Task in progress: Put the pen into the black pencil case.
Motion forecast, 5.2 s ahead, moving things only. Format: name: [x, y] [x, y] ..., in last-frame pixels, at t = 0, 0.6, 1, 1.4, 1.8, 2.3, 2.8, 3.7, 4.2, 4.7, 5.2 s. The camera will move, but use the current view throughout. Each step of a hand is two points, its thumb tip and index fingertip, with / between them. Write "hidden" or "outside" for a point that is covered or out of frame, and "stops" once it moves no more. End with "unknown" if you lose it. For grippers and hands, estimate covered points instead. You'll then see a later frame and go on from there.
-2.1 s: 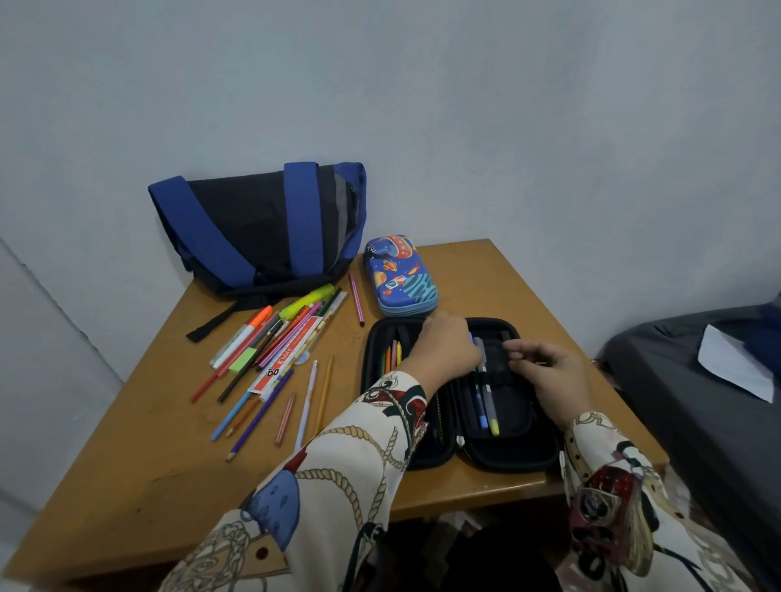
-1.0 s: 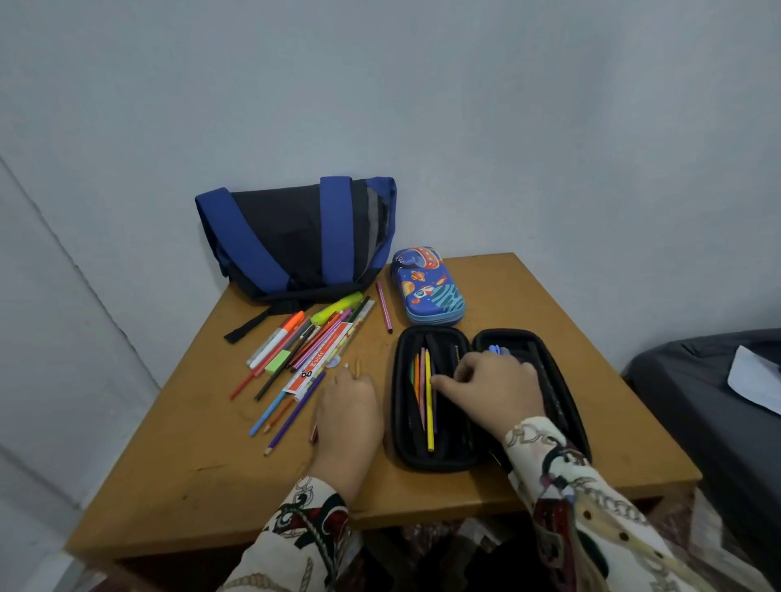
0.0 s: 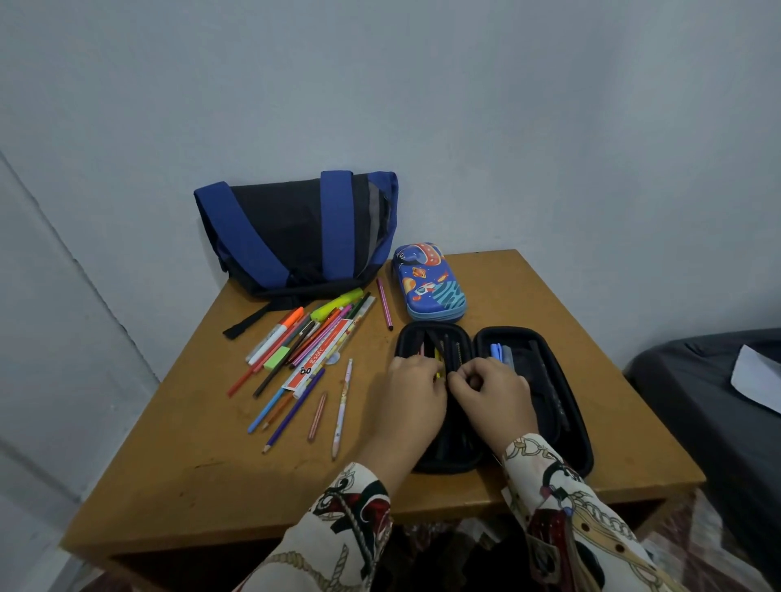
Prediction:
white pencil: [343, 408] [350, 370] [414, 378] [432, 351] [433, 360] [433, 393] stops
red and white ruler: [318, 355] [318, 355] [318, 355] [318, 355] [318, 355] [318, 355] [318, 355] [334, 341] [342, 341] [352, 337] [441, 291]
left hand: [437, 368]/[440, 352] [339, 395]/[339, 381] [410, 372]/[414, 367] [433, 361]/[429, 359] [435, 372]/[436, 379] [321, 396]/[323, 385] [430, 368]/[431, 370] [321, 373]/[319, 369] [329, 376]/[326, 370] [334, 370]/[337, 347] [443, 312]/[440, 312]
right hand: [451, 372]/[456, 387] [452, 372]/[457, 389] [452, 372]/[457, 388] [452, 371]/[457, 388] [452, 372]/[457, 389] [452, 373]/[458, 392] [452, 371]/[457, 391] [452, 372]/[458, 391] [519, 346]/[504, 343] [544, 364]/[529, 347] [522, 356]/[520, 342]

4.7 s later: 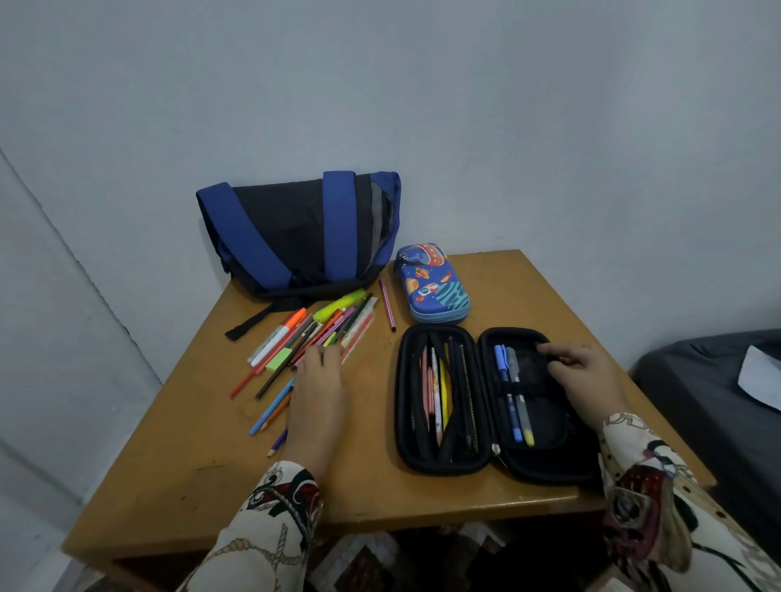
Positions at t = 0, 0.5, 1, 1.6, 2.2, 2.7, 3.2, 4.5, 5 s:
red and white ruler: [355, 338] [446, 292] [496, 297] [493, 316] [508, 333] [503, 346] stops
left hand: [338, 371]/[340, 349] [447, 313]/[444, 313] [487, 318]/[490, 318] [491, 327]/[494, 309] [473, 342]/[505, 308] [472, 346]/[502, 318] [360, 326]/[355, 324] [360, 319]/[354, 315] [356, 314]/[352, 313]
right hand: [550, 366]/[534, 348] [528, 358]/[525, 343] [543, 352]/[528, 338] stops

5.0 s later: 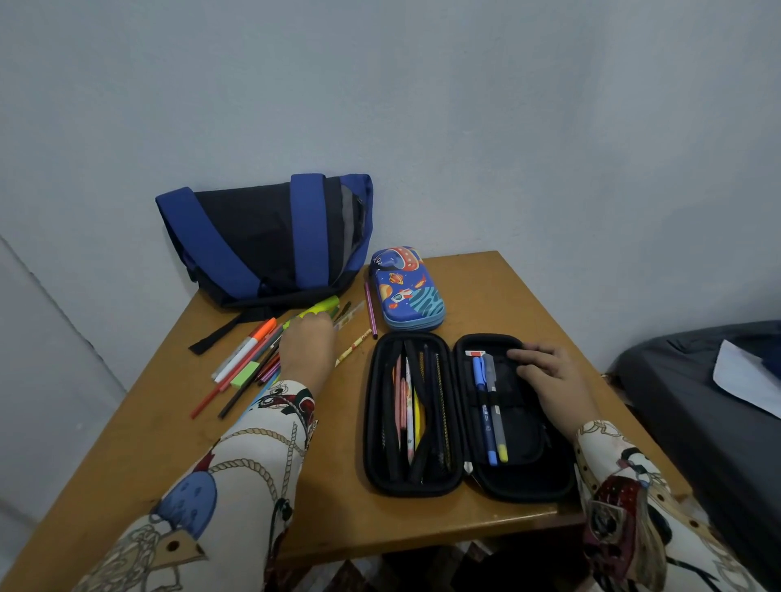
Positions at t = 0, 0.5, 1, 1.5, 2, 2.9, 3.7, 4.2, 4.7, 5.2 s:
clear patterned ruler with round blue end: [349, 316] [399, 281] [463, 296] [479, 312] [486, 328] [497, 344] [514, 416] stops
yellow patterned pencil with white cap: [350, 349] [350, 349] [350, 349] [350, 349] [350, 349] [350, 349] [350, 349] [350, 349] [335, 357] [373, 395]
left hand: [326, 324]/[323, 322] [402, 282]/[405, 285] [465, 316]/[456, 297] [480, 336]/[471, 324] [462, 347]/[494, 333] [455, 358]/[497, 332] [482, 371]/[484, 354] [444, 358]/[450, 338] [325, 361]/[326, 361] [389, 364]/[392, 355]

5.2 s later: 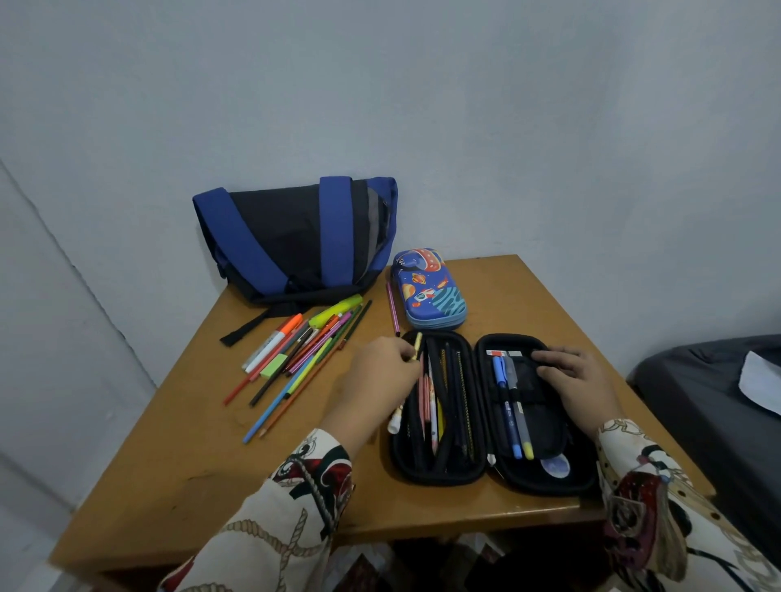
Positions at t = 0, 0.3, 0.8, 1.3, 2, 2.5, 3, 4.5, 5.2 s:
yellow patterned pencil with white cap: [406, 382] [420, 402] [421, 405] stops
purple pencil: [297, 422] [297, 422] [297, 422] [297, 422] [342, 468] [362, 370] [369, 372] [370, 367] hidden
left hand: [414, 359]/[417, 351] [426, 370]/[425, 372] [425, 367]/[425, 377] [384, 346]/[393, 347] [366, 439]/[358, 435] [360, 369]/[357, 383] [358, 364]/[353, 383] [363, 382]/[362, 390] [434, 400]/[440, 404]
right hand: [536, 366]/[527, 356] [537, 367]/[528, 356] [534, 367]/[526, 356] [533, 367]/[526, 356] [534, 369]/[526, 357] [536, 359]/[526, 354] [404, 395]/[440, 385] [444, 393]/[451, 368] [442, 387]/[453, 362]

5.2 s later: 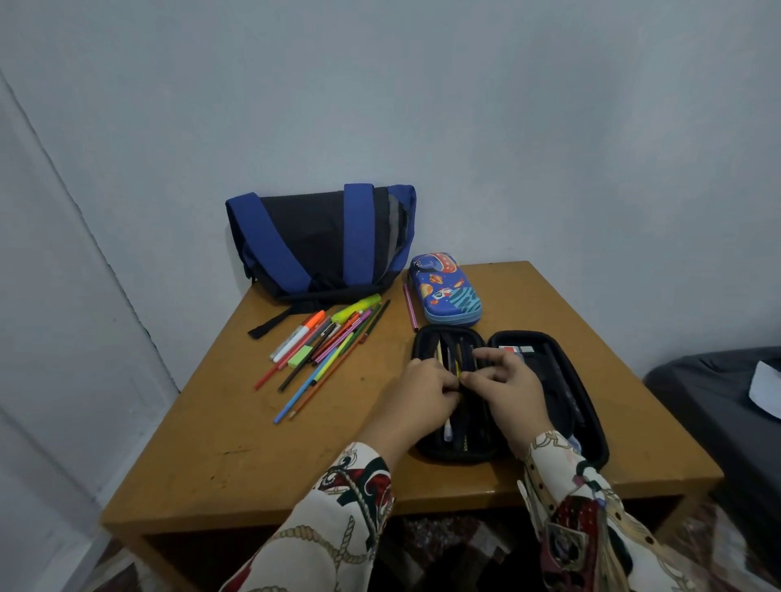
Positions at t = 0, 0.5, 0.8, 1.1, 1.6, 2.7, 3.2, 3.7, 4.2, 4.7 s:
long pink striped pencil: [410, 306] [410, 306] [410, 306] [409, 303] [410, 323] [451, 375] [451, 375] [449, 387] stops
left hand: [453, 388]/[458, 392] [450, 377]/[453, 357] [417, 345]/[423, 335] [417, 339]/[420, 317] [407, 343]/[402, 348] [455, 385]/[458, 368] [454, 403]/[452, 392] [442, 391]/[439, 381] [437, 373]/[422, 374] [434, 365]/[436, 359]

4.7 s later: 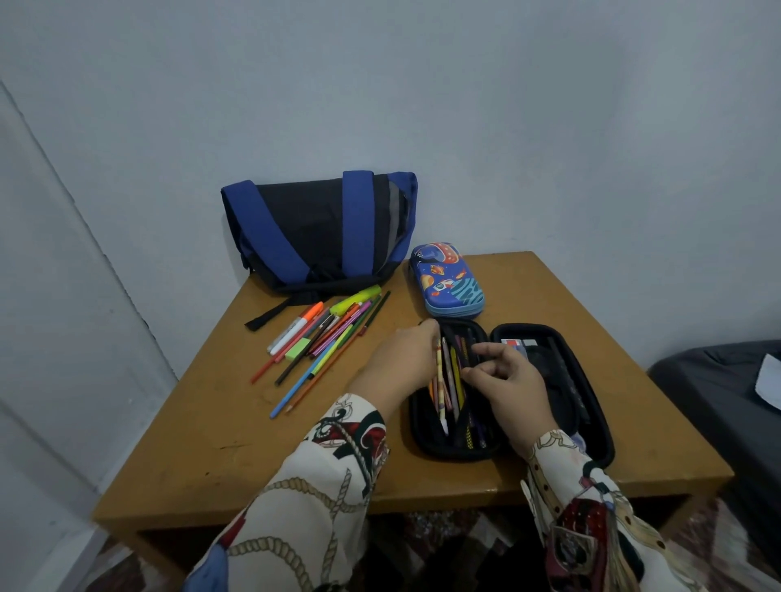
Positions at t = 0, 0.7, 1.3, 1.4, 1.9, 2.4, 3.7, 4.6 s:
dark green pencil: [376, 312] [376, 312] [383, 326] [387, 333] hidden hidden hidden hidden
orange-brown pencil: [322, 372] [322, 372] [322, 372] [322, 372] [322, 372] [322, 372] [397, 381] [448, 380]
left hand: [435, 358]/[438, 352] [373, 348]/[375, 323] [375, 331]/[372, 322] [375, 339]/[371, 338] [439, 362]/[438, 356] [453, 373]/[454, 377] [410, 350]/[409, 353] [452, 386]/[452, 389]

